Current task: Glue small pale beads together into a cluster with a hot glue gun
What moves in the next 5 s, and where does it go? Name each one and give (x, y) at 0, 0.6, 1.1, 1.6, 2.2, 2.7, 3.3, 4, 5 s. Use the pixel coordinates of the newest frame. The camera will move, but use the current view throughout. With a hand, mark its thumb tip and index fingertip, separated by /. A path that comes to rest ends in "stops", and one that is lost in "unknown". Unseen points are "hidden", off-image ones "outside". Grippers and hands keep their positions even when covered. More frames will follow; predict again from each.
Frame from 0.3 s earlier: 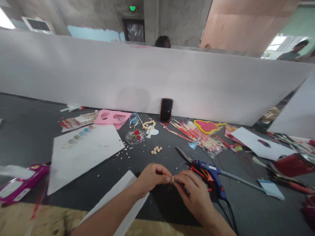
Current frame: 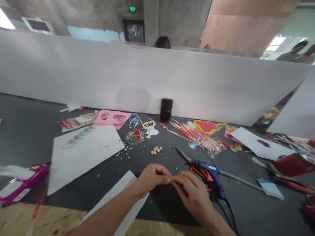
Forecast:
right hand: (176, 182)/(172, 180) (176, 183)/(172, 180) (177, 185)/(173, 183) (177, 184)/(173, 183) (177, 184)/(173, 182) (176, 184)/(173, 182) (176, 184)/(173, 183) (176, 184)/(173, 183) (178, 188)/(178, 170)

